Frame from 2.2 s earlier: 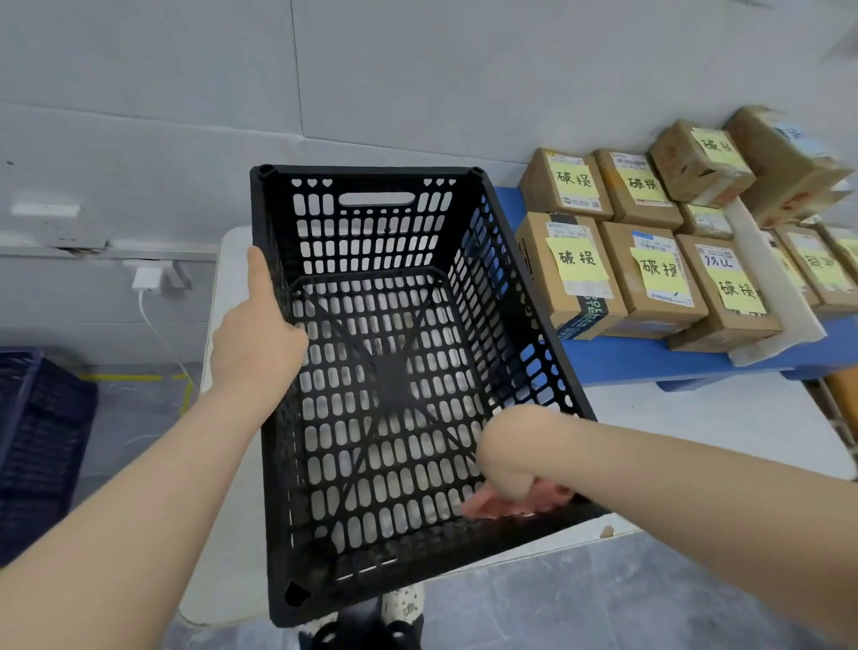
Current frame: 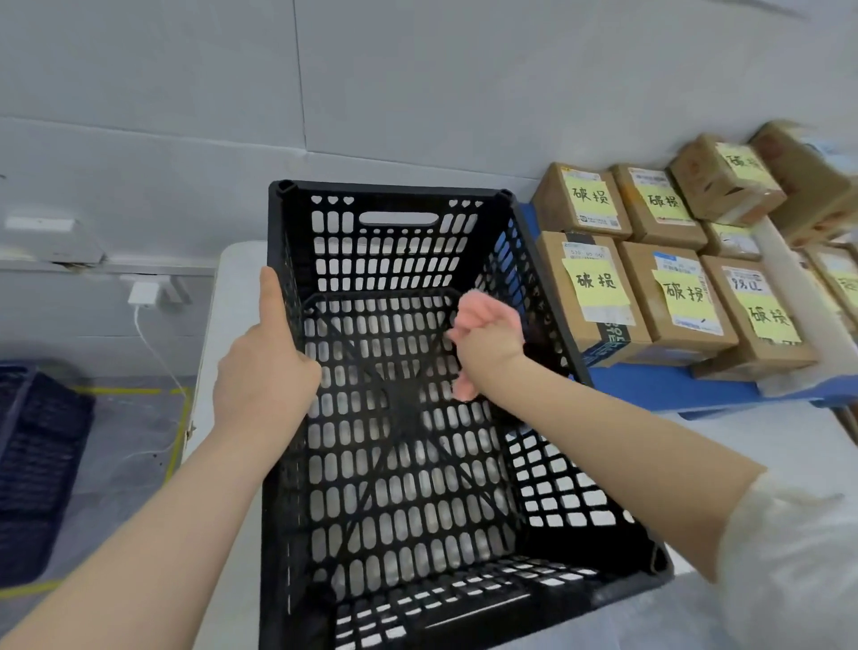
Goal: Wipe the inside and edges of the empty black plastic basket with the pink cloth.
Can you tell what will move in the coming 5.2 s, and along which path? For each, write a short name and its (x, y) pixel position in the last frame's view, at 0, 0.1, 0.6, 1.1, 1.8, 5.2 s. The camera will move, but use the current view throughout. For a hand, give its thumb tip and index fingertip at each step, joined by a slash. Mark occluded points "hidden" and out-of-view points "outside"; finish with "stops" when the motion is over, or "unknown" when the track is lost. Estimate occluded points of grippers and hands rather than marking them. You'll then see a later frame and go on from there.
black plastic basket: (413, 413) (415, 415) (416, 416) (419, 420) (418, 422) (398, 377)
pink cloth: (480, 324) (486, 305) (478, 390) (534, 334) (565, 383) hidden
left hand: (284, 358)/(260, 262) (285, 359)/(258, 262) (287, 359)/(264, 263) (289, 362)/(269, 264) (286, 363)/(268, 266) (275, 403)/(264, 298)
right hand: (438, 381)/(447, 367) (462, 350)/(480, 332) (447, 451)/(488, 404) (522, 414)/(517, 381) (541, 405)/(557, 410) unknown

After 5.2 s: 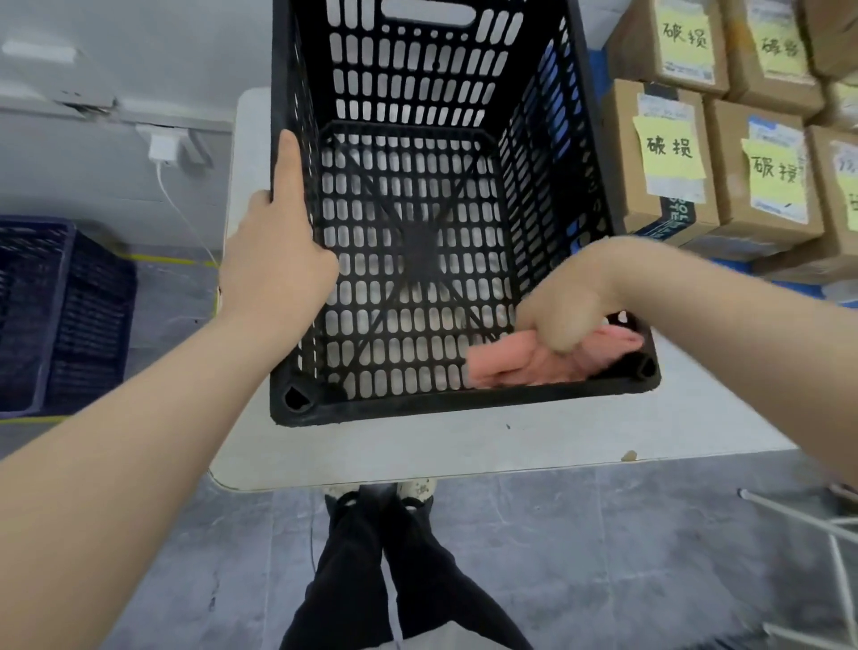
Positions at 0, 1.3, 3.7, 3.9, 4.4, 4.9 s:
black plastic basket: (429, 235) (428, 225) (418, 229) (416, 231) (422, 204) (420, 232)
pink cloth: hidden (423, 297) hidden (362, 378) (386, 304) (398, 368)
left hand: (300, 249)/(283, 126) (303, 250)/(285, 125) (309, 191)/(284, 122) (309, 191)/(284, 120) (313, 192)/(285, 120) (299, 222)/(283, 121)

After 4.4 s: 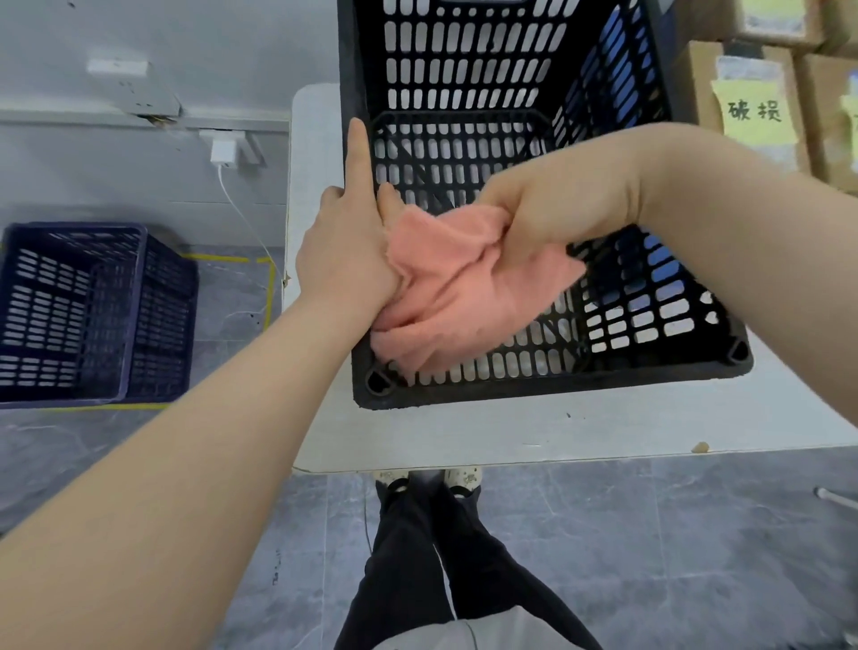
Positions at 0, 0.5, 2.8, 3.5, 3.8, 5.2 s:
black plastic basket: (489, 188) (487, 216) (496, 216) (500, 214) (511, 202) (504, 174)
pink cloth: (463, 288) (464, 354) hidden hidden (616, 271) (386, 131)
left hand: (383, 181)/(355, 111) (370, 212)/(354, 112) (367, 225)/(353, 118) (370, 232)/(347, 121) (382, 188)/(349, 111) (366, 188)/(344, 116)
right hand: (507, 283)/(462, 305) (477, 366)/(472, 376) unknown

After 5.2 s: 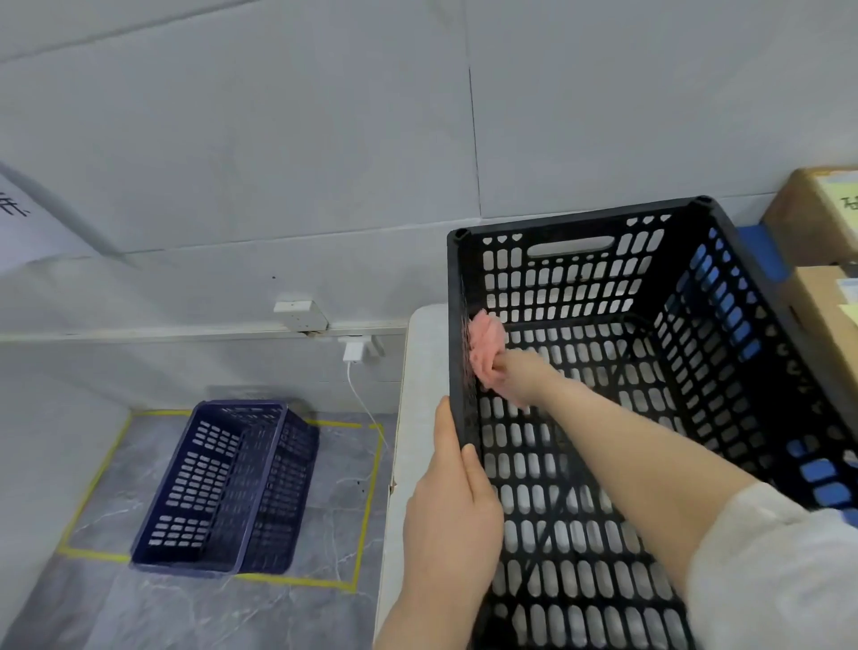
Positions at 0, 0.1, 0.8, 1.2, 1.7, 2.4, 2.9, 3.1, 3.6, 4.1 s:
black plastic basket: (610, 436) (609, 438) (607, 441) (611, 447) (607, 455) (613, 462) (613, 467) (613, 464) (608, 464) (623, 469)
pink cloth: (487, 348) (493, 339) (488, 374) (458, 303) (495, 403) (491, 419) (457, 346) (467, 363) (515, 482) (501, 430)
right hand: (498, 376)/(497, 374) (509, 336)/(497, 331) (507, 407)/(493, 396) (473, 366)/(439, 314) (513, 436)/(487, 426) (489, 468)/(477, 449) (478, 405)/(443, 365) (469, 431)/(448, 382) (512, 486)/(495, 489) (476, 491)/(450, 504)

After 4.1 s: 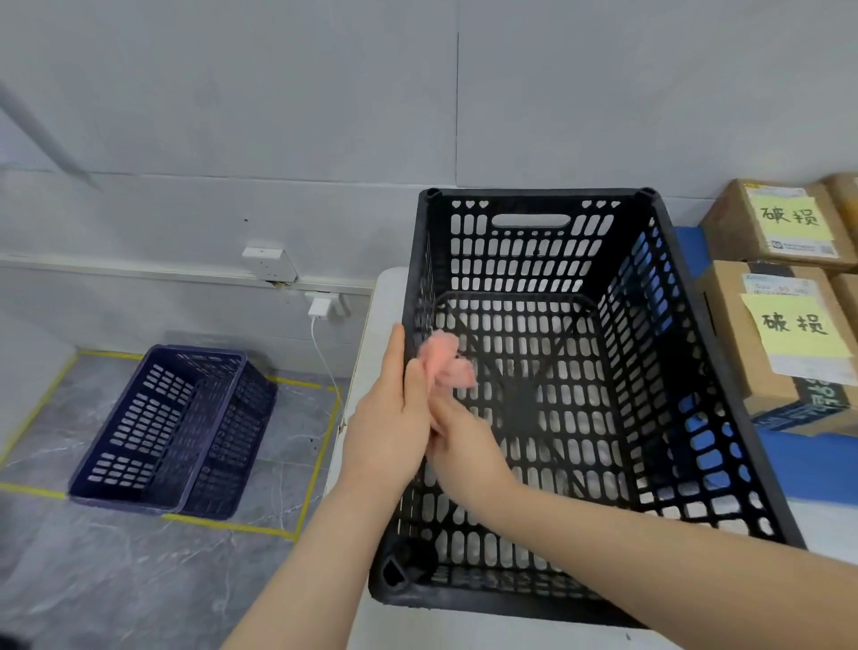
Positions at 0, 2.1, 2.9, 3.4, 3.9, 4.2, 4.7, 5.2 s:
black plastic basket: (540, 402) (535, 407) (536, 407) (532, 404) (538, 404) (536, 400) (524, 377) (509, 367)
pink cloth: (444, 366) (423, 517) (428, 536) (435, 533) (435, 544) (473, 493) (463, 289) (462, 289)
left hand: (412, 358)/(400, 313) (402, 362)/(429, 350) (405, 362)/(440, 367) (399, 363)/(438, 359) (410, 367)/(397, 314) (416, 334)/(408, 277) (417, 337)/(401, 261) (419, 336)/(400, 263)
right hand: (415, 417)/(390, 423) (424, 544)/(424, 550) (476, 525)/(449, 571) (439, 541)/(439, 565) (432, 549)/(434, 561) (506, 475)/(492, 481) (452, 318)/(445, 282) (464, 313)/(448, 288)

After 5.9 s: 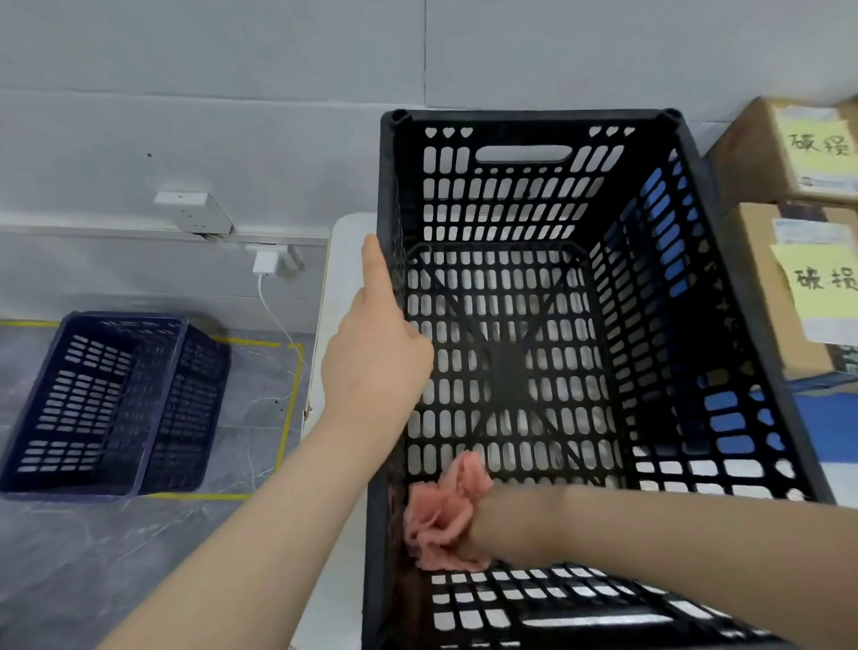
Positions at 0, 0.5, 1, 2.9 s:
pink cloth: (446, 513) (454, 208) (465, 367) (520, 217)
right hand: (476, 540)/(460, 542) (483, 222)/(463, 233) (498, 407)/(450, 389) (576, 234)/(540, 228)

